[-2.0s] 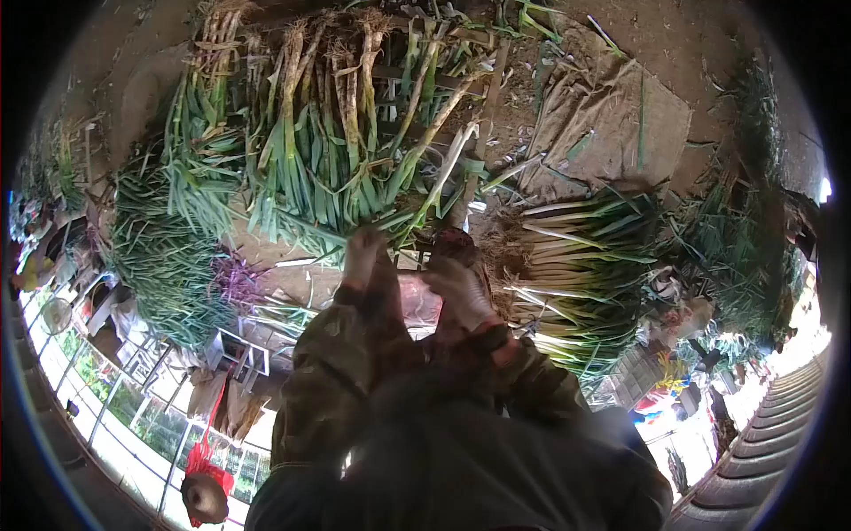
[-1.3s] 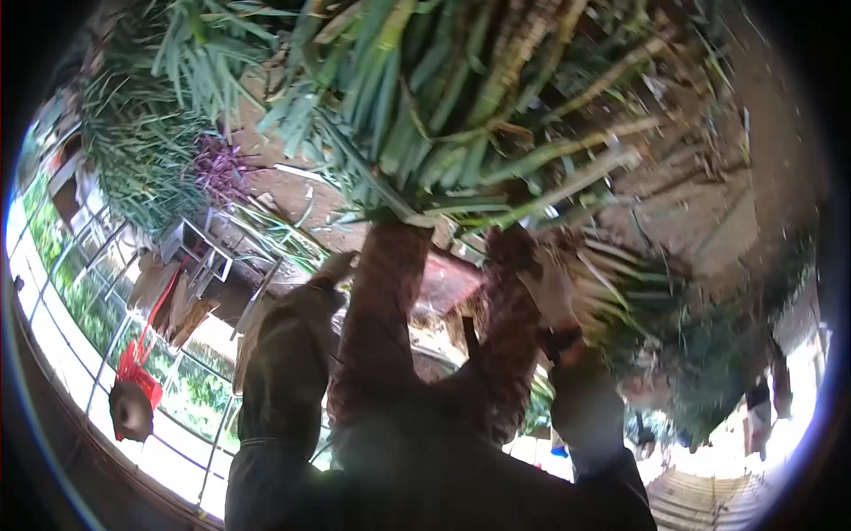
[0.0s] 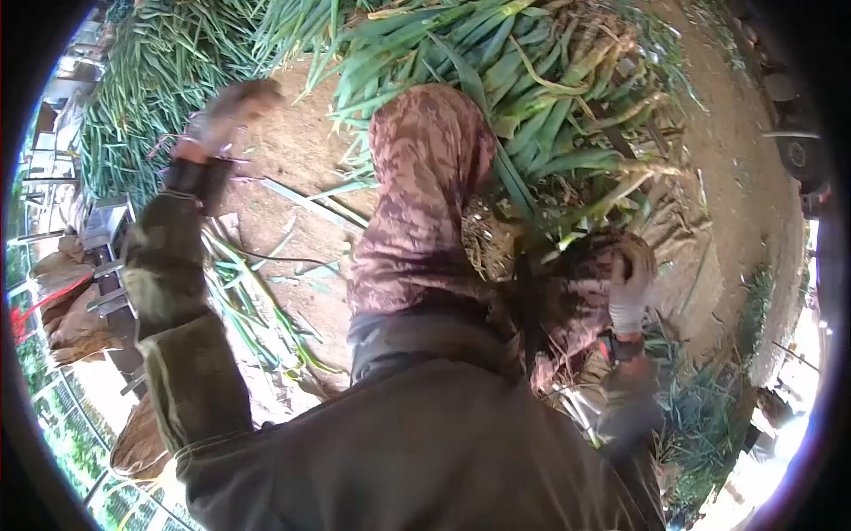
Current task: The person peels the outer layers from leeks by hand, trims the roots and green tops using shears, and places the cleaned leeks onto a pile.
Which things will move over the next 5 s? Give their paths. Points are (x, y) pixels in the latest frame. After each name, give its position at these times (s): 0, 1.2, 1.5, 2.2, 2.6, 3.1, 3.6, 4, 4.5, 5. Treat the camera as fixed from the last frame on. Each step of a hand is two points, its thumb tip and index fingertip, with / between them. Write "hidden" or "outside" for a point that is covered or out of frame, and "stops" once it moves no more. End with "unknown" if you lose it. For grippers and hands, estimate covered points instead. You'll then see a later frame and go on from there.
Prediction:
flat metal knife: (303, 202) (303, 202) (293, 184) (277, 174) (268, 169) stops
metal trimming tool with yellow hose: hidden hidden hidden (579, 448) (579, 448) (559, 456) (604, 445) (627, 239) (645, 193) (656, 269)
left hand: (265, 102)/(278, 89) (370, 230)/(370, 224) (336, 221)/(338, 216) (321, 182)/(312, 156) (500, 321)/(516, 316) (541, 348)/(560, 349) (580, 297)/(586, 297) (619, 298)/(627, 256) (634, 231)/(640, 215) (596, 232)/(606, 210)
right hand: (621, 257)/(625, 247) (544, 289)/(546, 280) (513, 312)/(521, 296) (503, 314)/(509, 298) (512, 421)/(525, 399) (545, 455)/(551, 473) (571, 448)/(568, 448) (585, 301)/(604, 295) (579, 252)/(634, 225) (617, 284)/(651, 272)

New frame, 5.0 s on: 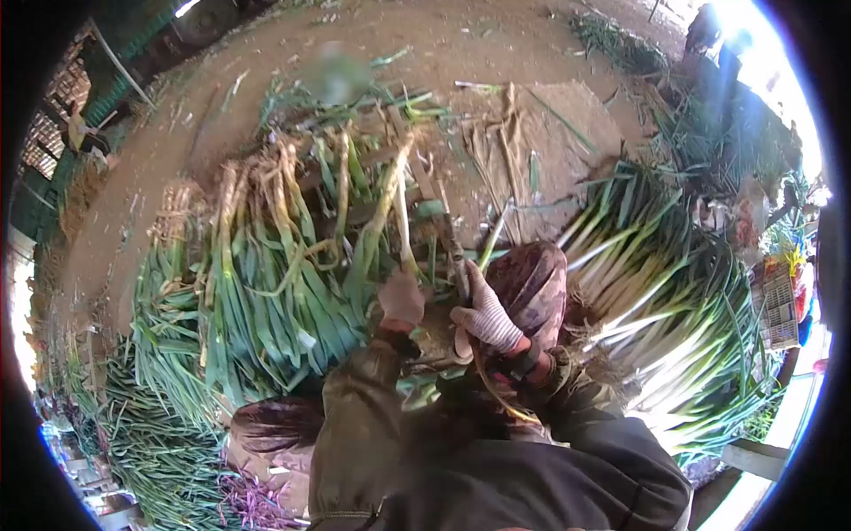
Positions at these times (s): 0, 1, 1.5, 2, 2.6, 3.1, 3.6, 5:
metal trimming tool with yellow hose: (456, 262) (416, 257) (415, 251) (410, 230) (411, 330) (399, 332) (395, 317) (376, 234)
thick leek with roots: (376, 223) (376, 223) (374, 223) (366, 204) (361, 247) (364, 250) (363, 245) (365, 224)
left hand: (422, 288)/(407, 269) (409, 292)/(400, 278) (362, 279)/(345, 261) (372, 251)/(370, 252) (382, 299)/(370, 297) (371, 295)/(367, 299) (373, 289)/(366, 295) (397, 289)/(381, 286)
right hand: (457, 310)/(466, 258) (414, 299)/(425, 268) (413, 291)/(411, 266) (402, 256)/(400, 237) (437, 375)/(434, 334) (421, 372)/(423, 332) (412, 348)/(412, 319) (381, 262)/(389, 236)

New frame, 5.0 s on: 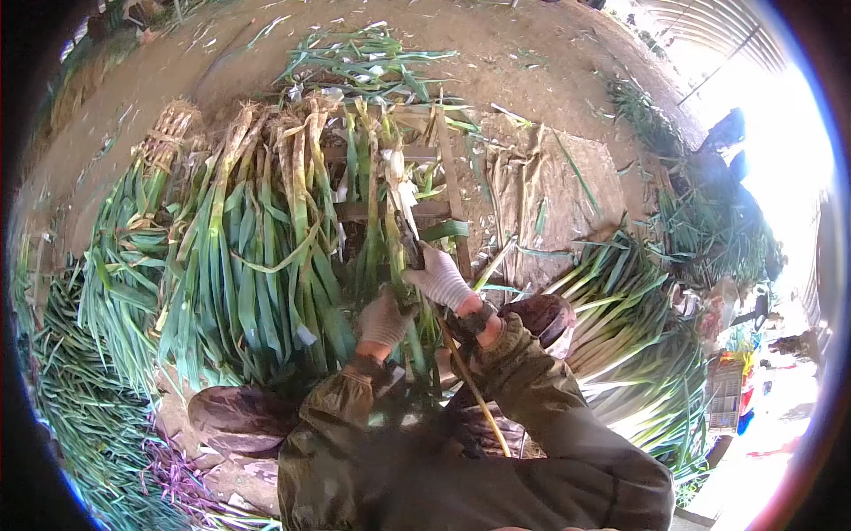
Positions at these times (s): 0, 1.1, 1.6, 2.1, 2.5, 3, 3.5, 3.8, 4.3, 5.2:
metal trimming tool with yellow hose: (410, 243) (383, 255) (378, 212) (385, 230) (390, 281) (390, 303) (365, 279) (346, 231) (338, 170) (349, 150)
thick leek with roots: (395, 226) (392, 220) (402, 201) (388, 217) stops
long thin leek: (322, 179) (322, 179) (322, 179) (322, 179) (321, 174) (320, 188) (328, 202) (328, 189) (327, 179) (331, 167)
medium green-topped leek: hidden hidden hidden (303, 185) (303, 185) (306, 202) (312, 208) (312, 202) stops
left hand: (411, 306)/(391, 296) (373, 269)/(363, 268) (370, 277)/(357, 275) (345, 248)/(338, 231) (338, 211)/(324, 193) (318, 222)/(313, 211) (323, 240)/(318, 227) (326, 234)/(321, 227) (324, 237)/(321, 229) (336, 241)/(330, 230)
right hand: (406, 274)/(417, 247) (384, 287)/(395, 263) (377, 240)/(394, 232) (384, 263)/(387, 240) (392, 317)/(390, 275) (400, 350)/(396, 307) (367, 300)/(368, 270) (348, 262)/(355, 234) (335, 192)/(347, 183) (332, 170)/(344, 166)

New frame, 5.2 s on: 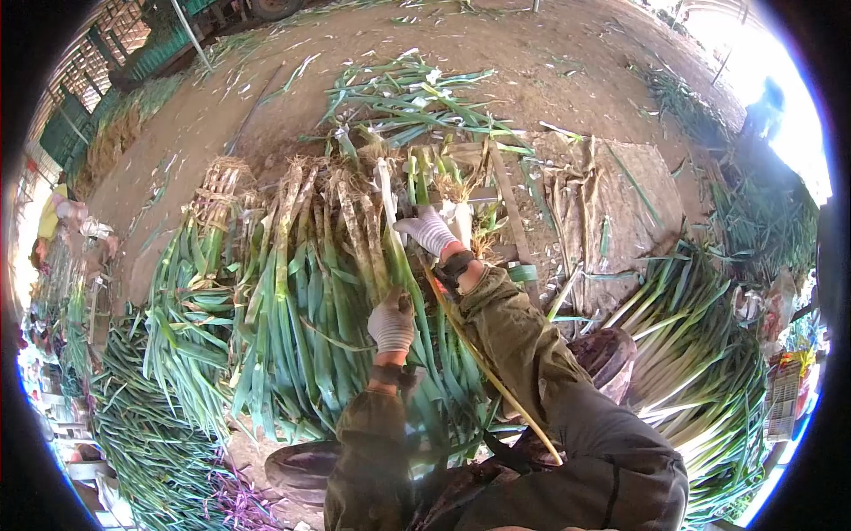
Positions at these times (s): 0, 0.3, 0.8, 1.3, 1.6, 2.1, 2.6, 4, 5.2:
metal trimming tool with yellow hose: (408, 206) (409, 209) (440, 331) (455, 409) (450, 414) (433, 368) (410, 303) (401, 270) (423, 376)
long thin leek: (394, 232) (396, 240) (402, 261) stops
medium green-topped leek: (379, 259) (380, 262) (396, 292) (400, 315) (397, 321) (399, 317) (397, 298) (415, 312) (414, 300)
large leek with loose outer skin: (363, 259) (363, 259) (363, 259) (363, 259) (363, 259) (363, 259) (363, 259) (363, 259) (372, 314)
left hand: (406, 301)/(399, 289) (405, 299)/(400, 286) (422, 342)/(416, 325) (443, 408)/(438, 398) (425, 401)/(420, 391) (426, 376)/(409, 366) (427, 366)/(405, 361) (442, 362)/(424, 356) (398, 357)/(376, 346)
right hand: (394, 230)/(405, 221) (397, 230)/(410, 222) (438, 363)/(441, 325) (472, 446)/(471, 405) (466, 444)/(467, 406) (443, 398)/(452, 361) (411, 329)/(423, 306) (398, 298)/(413, 287) (432, 407)/(437, 371)

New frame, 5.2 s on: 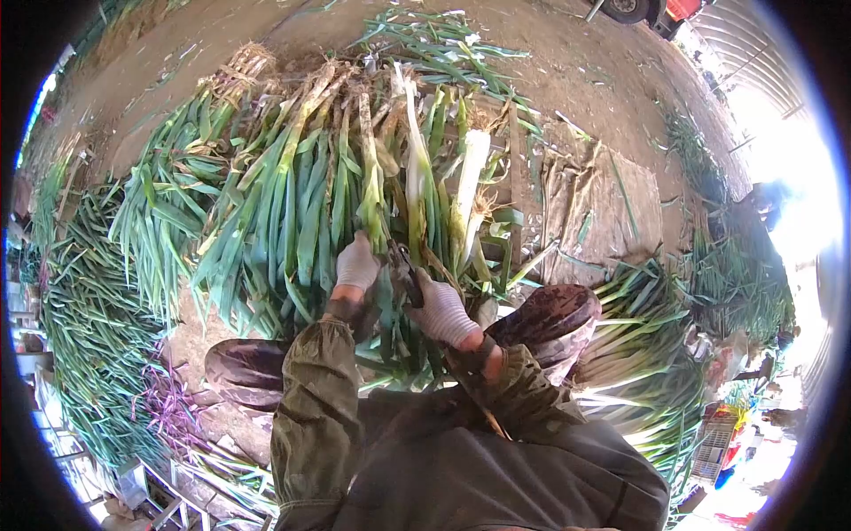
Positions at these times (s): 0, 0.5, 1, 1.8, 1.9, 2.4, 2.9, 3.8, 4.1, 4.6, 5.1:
metal trimming tool with yellow hose: (406, 272) (388, 216) (372, 169) (437, 294) (451, 306) (479, 342) (510, 290) hidden hidden hidden hidden
large leek with loose outer skin: (374, 199) (362, 187) (349, 182) (390, 202) (413, 218) (463, 265) (448, 248) (448, 251) (591, 252) (653, 232) (664, 163)
left hand: (381, 254)/(362, 239) (380, 253)/(369, 245) (379, 266)/(367, 243) (409, 303)/(395, 281) (423, 317)/(409, 295) (449, 338)/(435, 320) (435, 290)/(425, 285) (423, 225)/(422, 225) (405, 56)/(421, 70) (434, 175)/(421, 171) (428, 128)/(433, 140)
right hand: (407, 306)/(420, 271) (388, 246)/(402, 220) (372, 192)/(387, 183) (439, 332)/(448, 294) (452, 347)/(463, 306) (481, 385)/(489, 349) (495, 316)/(527, 293) (429, 266)/(424, 278) (473, 271)/(462, 280) (543, 263)/(536, 269) (520, 251)/(516, 253)

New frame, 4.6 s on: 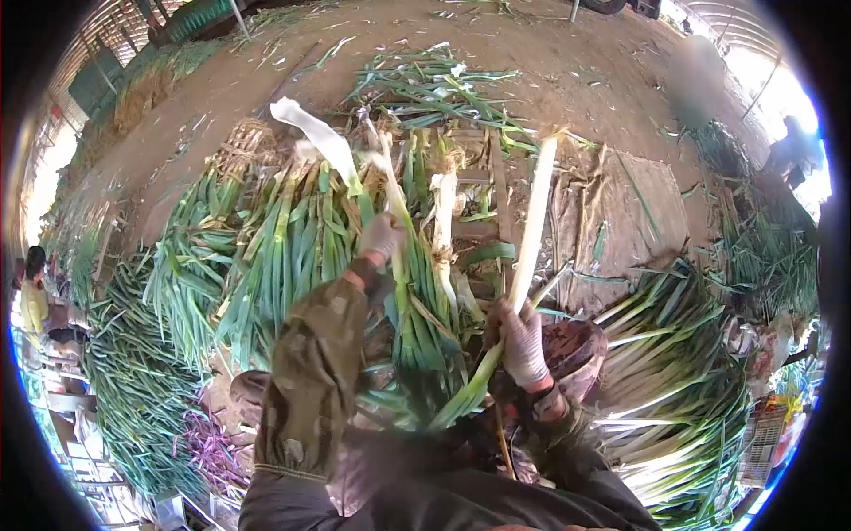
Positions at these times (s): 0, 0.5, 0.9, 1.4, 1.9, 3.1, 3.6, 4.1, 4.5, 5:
long thin leek: (395, 206) (379, 202) (373, 234) (403, 215) (431, 197) (421, 233) (508, 322) (714, 431) hidden hidden
medium green-topped leek: (381, 249) (381, 249) (381, 249) (381, 249) (381, 249) (381, 249) (381, 249) (396, 252) (399, 248) (401, 259)
large leek with loose outer skin: (525, 272) (500, 248) (433, 211) (444, 215) (466, 186) (394, 241) (509, 339) (722, 421) hidden hidden
left hand: (407, 226)/(397, 223) (385, 185)/(393, 194) (414, 285)/(419, 273) (443, 165)/(451, 184) (454, 163)/(454, 177) (407, 221)/(421, 225) (561, 347)/(568, 314) (398, 264)/(393, 260) (398, 273)/(385, 264) (410, 304)/(395, 284)
right hand: (503, 301)/(499, 308) (473, 293)/(472, 295) (416, 260)/(418, 262) (425, 280)/(430, 268) (440, 255)/(445, 236) (406, 312)/(420, 303) (622, 239)/(611, 220) (693, 439)/(701, 440) (648, 459)/(650, 463) (457, 337)/(462, 318)

